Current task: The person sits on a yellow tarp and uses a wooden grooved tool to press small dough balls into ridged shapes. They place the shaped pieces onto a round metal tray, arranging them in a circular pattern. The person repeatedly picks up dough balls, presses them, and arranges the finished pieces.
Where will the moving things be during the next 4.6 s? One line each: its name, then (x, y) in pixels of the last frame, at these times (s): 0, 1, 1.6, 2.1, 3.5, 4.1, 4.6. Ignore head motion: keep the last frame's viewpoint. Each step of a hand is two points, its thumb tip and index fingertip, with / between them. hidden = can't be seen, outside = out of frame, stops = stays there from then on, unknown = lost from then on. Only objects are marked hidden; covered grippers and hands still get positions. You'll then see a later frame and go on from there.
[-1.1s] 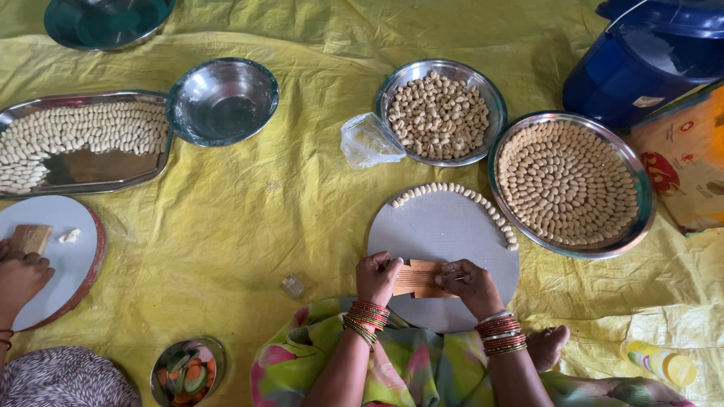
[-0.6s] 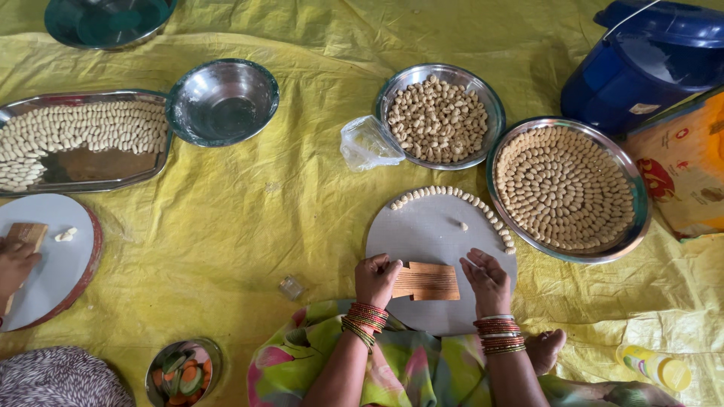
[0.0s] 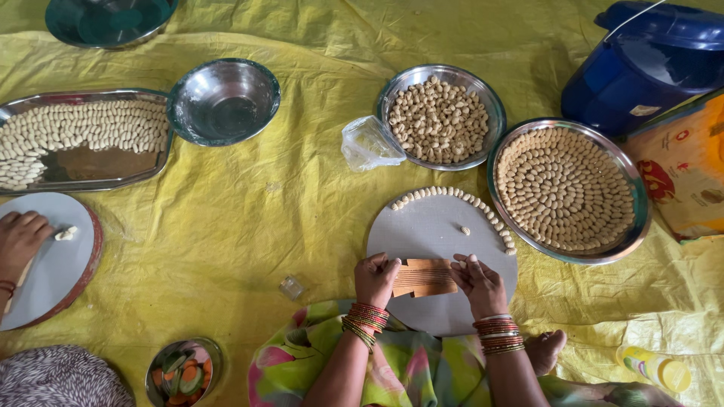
small dough piece: (460, 265) hidden hidden (426, 278) (451, 272) (451, 237) (451, 237)
right hand: (475, 258)/(458, 258) (431, 282)/(425, 275) (426, 283)/(424, 275) (430, 279)/(429, 274) (466, 267)/(454, 266) (469, 256)/(484, 238) (451, 264)/(456, 253)

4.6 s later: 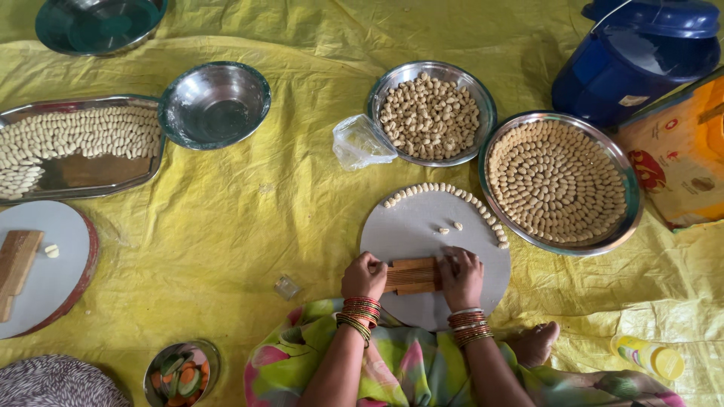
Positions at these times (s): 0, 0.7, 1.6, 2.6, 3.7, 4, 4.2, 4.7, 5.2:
small dough piece: (457, 225) (457, 225) (457, 225) (457, 225) (457, 225) (461, 221) (463, 219) (450, 229) (427, 222)
small dough piece: (442, 231) (442, 231) (436, 228) (390, 218) (381, 203) stops
left hand: (382, 263)/(378, 266) (401, 276)/(389, 262) (388, 242)/(376, 234) (385, 238)/(377, 234) (389, 240)/(382, 235) (389, 241)/(384, 239) (390, 241)/(385, 240) stops
right hand: (443, 260)/(447, 250) (427, 264)/(441, 246) (455, 229)/(453, 223) (412, 225)/(413, 210) (396, 209)/(400, 201) (431, 216)/(437, 199) (461, 226)/(471, 207) (444, 225)/(445, 214) (393, 216)/(392, 207)

